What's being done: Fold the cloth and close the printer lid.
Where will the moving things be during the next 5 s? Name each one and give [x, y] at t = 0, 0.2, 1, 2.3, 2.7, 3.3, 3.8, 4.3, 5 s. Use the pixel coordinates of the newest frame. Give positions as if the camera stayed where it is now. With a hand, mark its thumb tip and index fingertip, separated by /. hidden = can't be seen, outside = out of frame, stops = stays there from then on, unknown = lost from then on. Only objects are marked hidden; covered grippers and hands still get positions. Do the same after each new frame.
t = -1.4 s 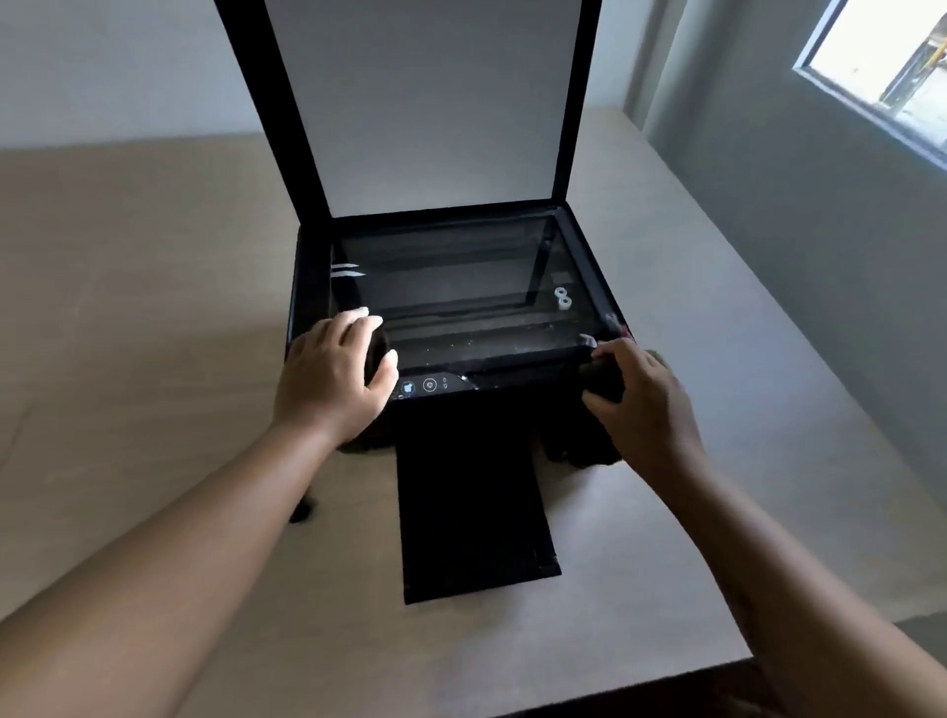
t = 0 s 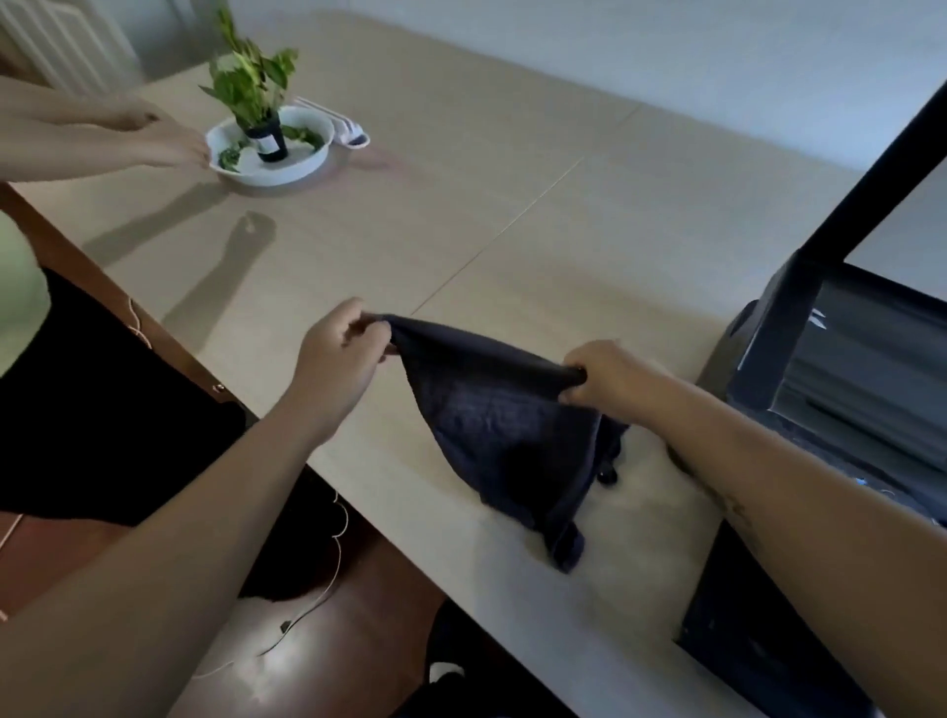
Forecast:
dark grey cloth: [503, 429] [453, 342] [481, 464] [419, 456] [404, 457] [471, 464] [531, 471] [531, 471] hidden
black printer lid with white underside: [906, 207] [906, 207] [906, 207] [906, 207] [906, 207] [906, 207] [939, 218] [882, 335] [773, 415]
left hand: [377, 328]/[376, 342] [340, 258]/[329, 271] [377, 456]/[374, 442] [405, 496]/[401, 444] [481, 481]/[484, 437] outside outside outside [906, 405]/[877, 336]
right hand: [559, 398]/[576, 393] [560, 300]/[582, 306] [565, 427]/[566, 404] [453, 499]/[465, 465] [589, 511]/[597, 496] outside outside outside outside

